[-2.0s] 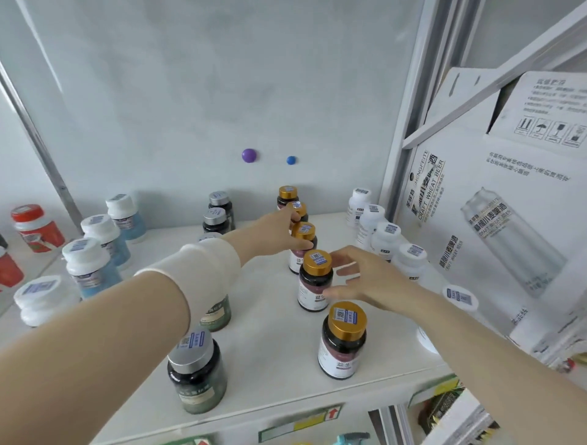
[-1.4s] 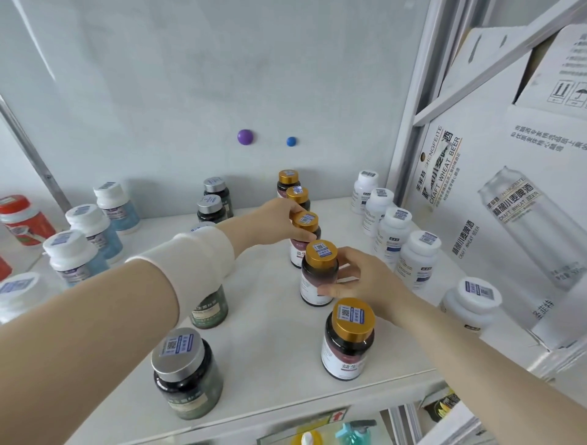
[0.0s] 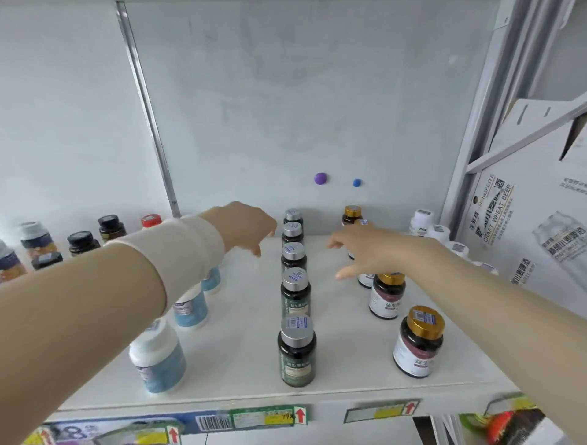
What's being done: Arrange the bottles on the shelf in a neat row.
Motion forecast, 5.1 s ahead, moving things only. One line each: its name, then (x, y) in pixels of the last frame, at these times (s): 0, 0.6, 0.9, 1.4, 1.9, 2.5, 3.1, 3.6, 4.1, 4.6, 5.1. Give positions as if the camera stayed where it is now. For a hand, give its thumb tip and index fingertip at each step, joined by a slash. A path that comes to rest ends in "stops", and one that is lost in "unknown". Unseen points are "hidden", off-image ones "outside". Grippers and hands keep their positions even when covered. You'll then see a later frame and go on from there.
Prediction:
white bottle with light blue label: (210, 278) (210, 278) (210, 278) (210, 278) (210, 278) (210, 278) (210, 278) (191, 261) (182, 263) stops
left hand: (260, 253)/(269, 231) (298, 261)/(289, 243) (303, 264)/(295, 251) (299, 266)/(299, 251) (297, 265)/(293, 242) (174, 234)/(185, 217) (197, 262)/(203, 236) (204, 261)/(206, 250) (193, 260)/(201, 248) (193, 263)/(202, 246) (159, 249)/(167, 232)
right hand: (332, 273)/(324, 241) (288, 310)/(296, 280) (288, 311)/(295, 284) (287, 313)/(295, 285) (286, 311)/(295, 277) (243, 263)/(241, 229) (187, 317)/(203, 283) (182, 315)/(189, 288) (177, 317)/(185, 290) (178, 319)/(186, 293) (178, 289)/(193, 253)

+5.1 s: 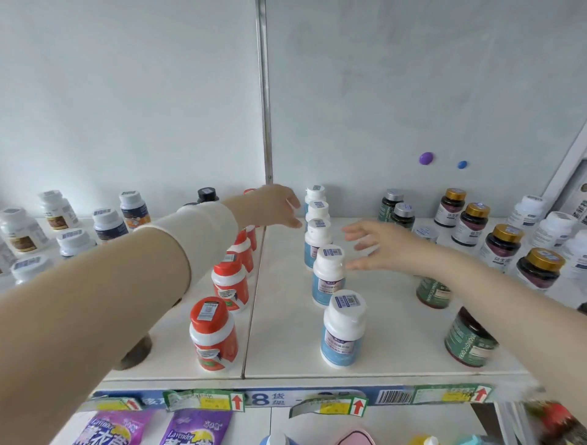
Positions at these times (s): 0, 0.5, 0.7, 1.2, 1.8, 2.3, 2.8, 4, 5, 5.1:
black bottle with gold label: (163, 262) (163, 262) (163, 262) (163, 262) (163, 262) (163, 262) (163, 262) (166, 278) (156, 280) (154, 280)
black bottle with gold label: (185, 237) (185, 237) (185, 237) (185, 237) (185, 237) (185, 237) (185, 237) (182, 247) (171, 250) (168, 251)
left hand: (301, 224)/(298, 207) (192, 220)/(200, 205) (207, 229)/(219, 210) (242, 248)/(246, 229) (240, 249)/(245, 232) (235, 251)/(240, 227) (121, 223)/(141, 200) (184, 244)/(186, 233) (177, 244)/(187, 218) (161, 232)/(174, 209)
right hand: (339, 266)/(336, 229) (280, 257)/(276, 224) (258, 274)/(257, 237) (220, 294)/(235, 265) (221, 292)/(236, 266) (220, 293)/(235, 260) (187, 238)/(193, 203) (147, 294)/(182, 269) (138, 289)/(179, 259) (130, 281)/(176, 246)

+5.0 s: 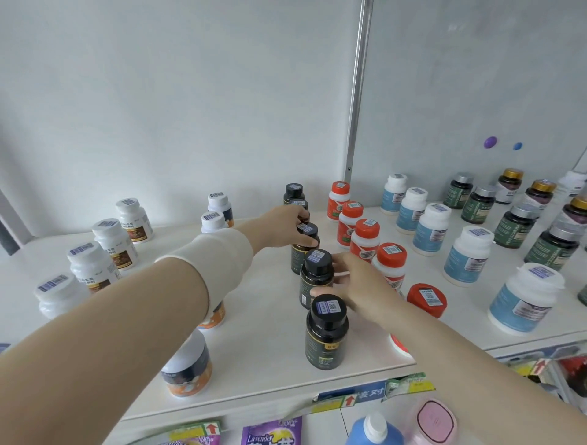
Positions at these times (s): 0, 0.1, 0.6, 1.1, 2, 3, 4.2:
white bottle with navy and orange label: (212, 312) (212, 312) (212, 312) (212, 312) (198, 296) (194, 298) (175, 300)
white bottle with navy and orange label: (208, 257) (208, 257) (208, 257) (208, 257) (206, 261) (203, 261) (158, 268)
left hand: (318, 240)/(307, 215) (309, 230)/(301, 206) (147, 226)/(161, 200) (183, 256)/(190, 231) (212, 259)/(214, 246) (210, 259)/(210, 240) (79, 266)/(87, 244)
right hand: (307, 289)/(320, 256) (307, 281)/(322, 243) (258, 242)/(249, 200) (212, 303)/(222, 256) (200, 316)/(207, 284) (197, 316)/(205, 279) (54, 328)/(90, 284)

